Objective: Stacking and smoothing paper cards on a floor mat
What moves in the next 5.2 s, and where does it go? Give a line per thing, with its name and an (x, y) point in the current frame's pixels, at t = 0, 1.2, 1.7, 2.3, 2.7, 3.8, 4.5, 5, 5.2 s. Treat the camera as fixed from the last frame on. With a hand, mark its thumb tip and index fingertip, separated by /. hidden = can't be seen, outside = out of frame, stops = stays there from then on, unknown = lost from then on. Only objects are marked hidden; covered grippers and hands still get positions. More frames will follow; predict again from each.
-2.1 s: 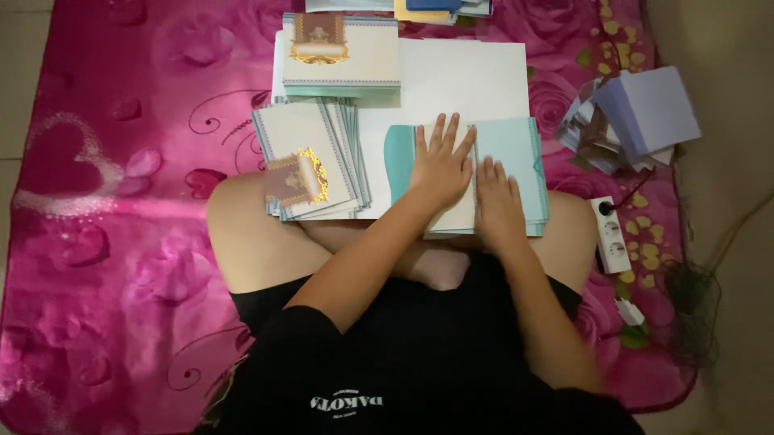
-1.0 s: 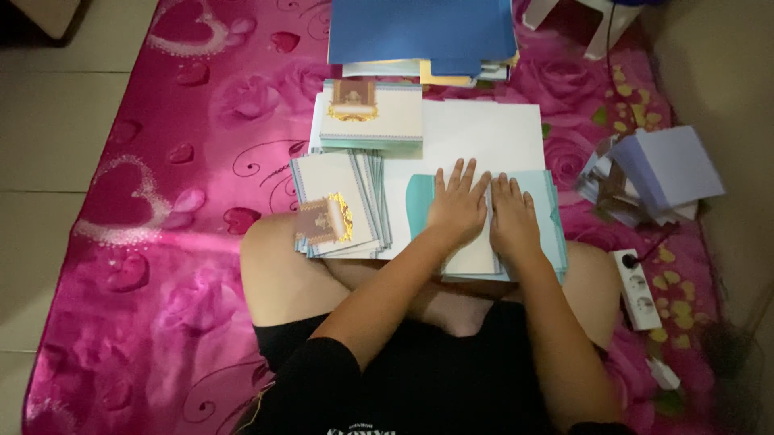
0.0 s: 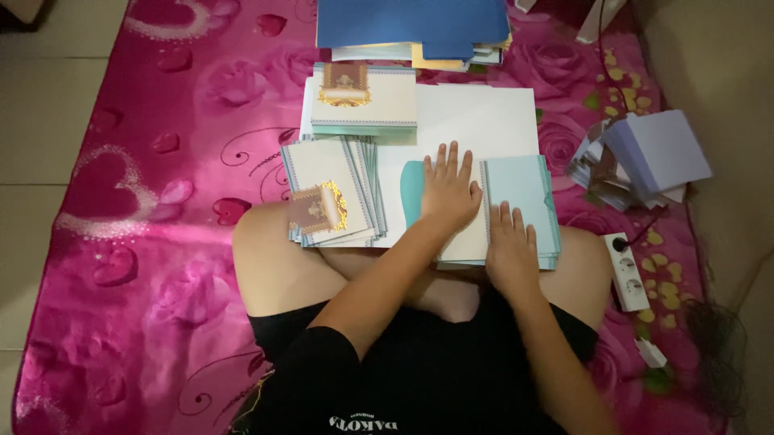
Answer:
left hand: (474, 184)/(467, 155) (475, 183)/(467, 154) (475, 184)/(468, 154) (479, 187)/(481, 162) stops
right hand: (497, 242)/(494, 208) (494, 226)/(489, 196) (487, 197)/(486, 169) (488, 220)/(486, 188) (483, 193)/(486, 164) (489, 211)/(481, 182) (491, 211)/(486, 183) (486, 220)/(486, 191) (485, 187)/(487, 160)

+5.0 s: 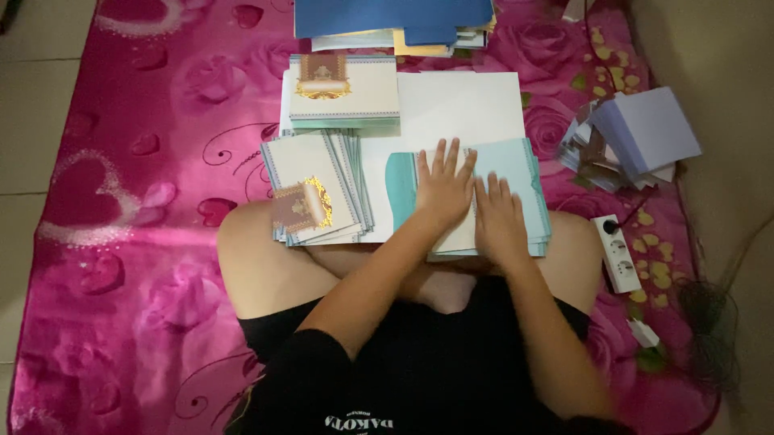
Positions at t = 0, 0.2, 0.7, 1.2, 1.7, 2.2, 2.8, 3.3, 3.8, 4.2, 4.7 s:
left hand: (472, 175)/(473, 152) (467, 180)/(470, 155) (467, 181)/(469, 155) (461, 182)/(457, 153) (458, 181)/(454, 152) (458, 180)/(454, 152) (461, 183)/(454, 152) (465, 185)/(464, 157) (470, 198)/(471, 168) (459, 207)/(462, 173) (459, 206)/(463, 171)
right hand: (479, 210)/(479, 180) (477, 176)/(478, 148) (477, 187)/(477, 156) (484, 214)/(473, 185) (483, 214)/(480, 185) (482, 189)/(475, 159) (475, 180)/(469, 149) (470, 183)/(473, 156) (483, 216)/(478, 185) (489, 228)/(484, 195) (477, 177)/(475, 150)

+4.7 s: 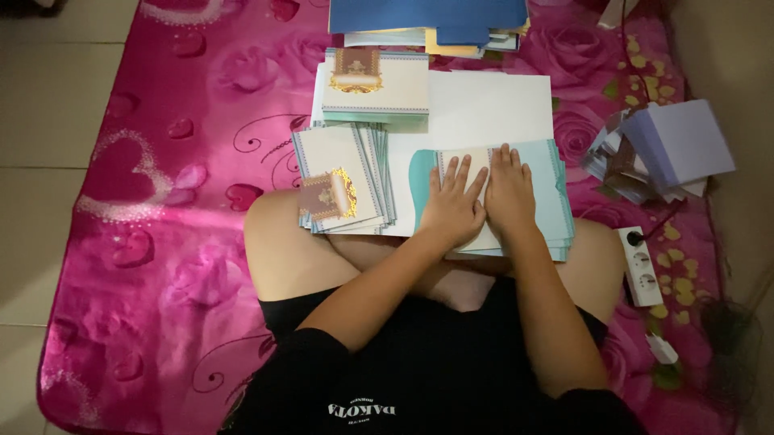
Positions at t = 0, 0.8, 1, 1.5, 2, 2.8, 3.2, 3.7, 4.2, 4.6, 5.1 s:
cream and teal folded invitation card: (463, 201) (462, 200) (463, 199) (463, 200) (464, 200) (463, 203) (460, 203) (462, 204) (469, 203) (492, 214) (484, 177)
left hand: (477, 205)/(483, 171) (475, 199)/(483, 169) (476, 200)/(485, 169) (476, 200)/(481, 170) (490, 182)/(489, 154) (492, 175)/(498, 151) (482, 199)/(488, 171) (477, 200)/(486, 173) (467, 196)/(479, 165) (493, 213)/(511, 189) (454, 185)/(440, 142)
right hand: (497, 178)/(496, 151) (491, 210)/(493, 178) (496, 219)/(496, 185) (492, 216)/(492, 185) (502, 211)/(503, 174) (507, 227)/(505, 194) (505, 217)/(501, 185) (493, 211)/(503, 191) (506, 225)/(525, 218) (531, 223)/(527, 210) (514, 214)/(521, 202)

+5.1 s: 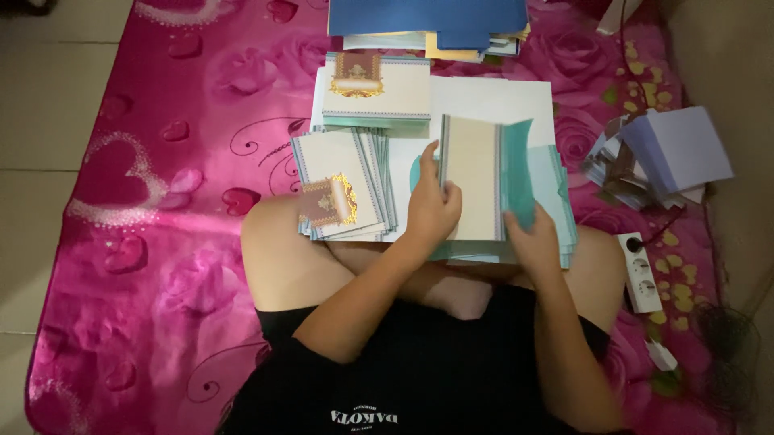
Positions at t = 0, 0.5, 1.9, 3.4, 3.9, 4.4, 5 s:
cream and teal folded invitation card: (478, 179) (456, 201) stops
left hand: (449, 187)/(435, 144) (473, 191)/(482, 156) (472, 199)/(468, 163) (475, 186)/(482, 158) (471, 182)/(477, 155) stops
right hand: (508, 216)/(514, 204) (474, 236)/(488, 207) (484, 193)/(482, 157) (488, 224)/(486, 190) (488, 232)/(487, 197) (488, 229)/(486, 193) (488, 224)/(488, 189)

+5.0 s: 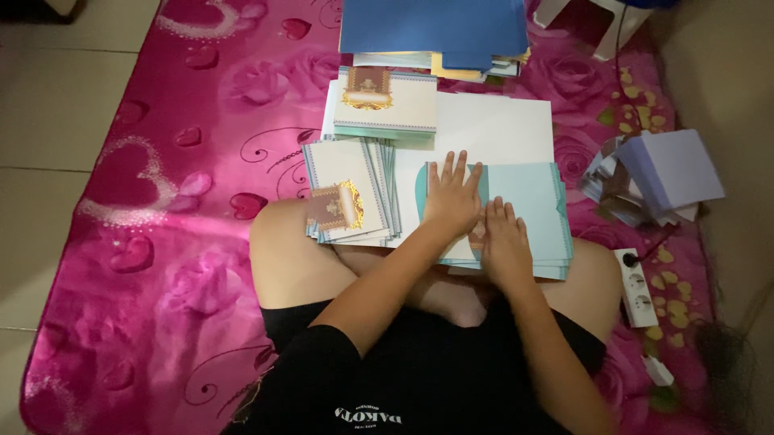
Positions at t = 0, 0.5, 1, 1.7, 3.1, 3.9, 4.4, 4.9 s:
left hand: (475, 192)/(480, 166) (480, 192)/(486, 168) (478, 193)/(486, 170) (477, 194)/(485, 171) (469, 212)/(472, 180) stops
right hand: (490, 237)/(491, 203) (491, 240)/(490, 203) (487, 229)/(489, 191) (488, 248)/(487, 214) (483, 218)/(488, 188) (490, 199)/(488, 165) (487, 213)/(487, 180) (491, 246)/(490, 211)

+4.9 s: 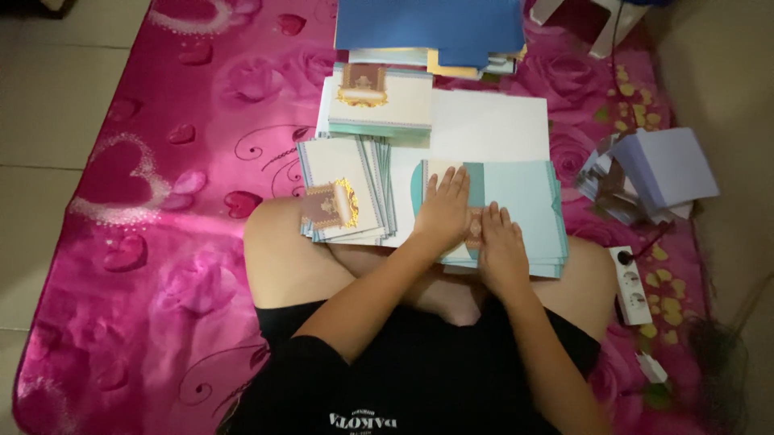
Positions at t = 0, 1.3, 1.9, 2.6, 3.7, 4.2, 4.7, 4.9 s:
left hand: (467, 211)/(468, 177) (472, 210)/(476, 184) (465, 208)/(468, 177) (465, 210)/(466, 178) (469, 211)/(473, 185) (459, 212)/(461, 185) (468, 217)/(483, 199) (469, 219)/(479, 208)
right hand: (487, 245)/(485, 210) (484, 234)/(482, 199) (489, 201)/(483, 166) (487, 206)/(482, 173) (479, 207)/(479, 173) (471, 245)/(481, 220) (498, 232)/(503, 202) (496, 241)/(494, 201)

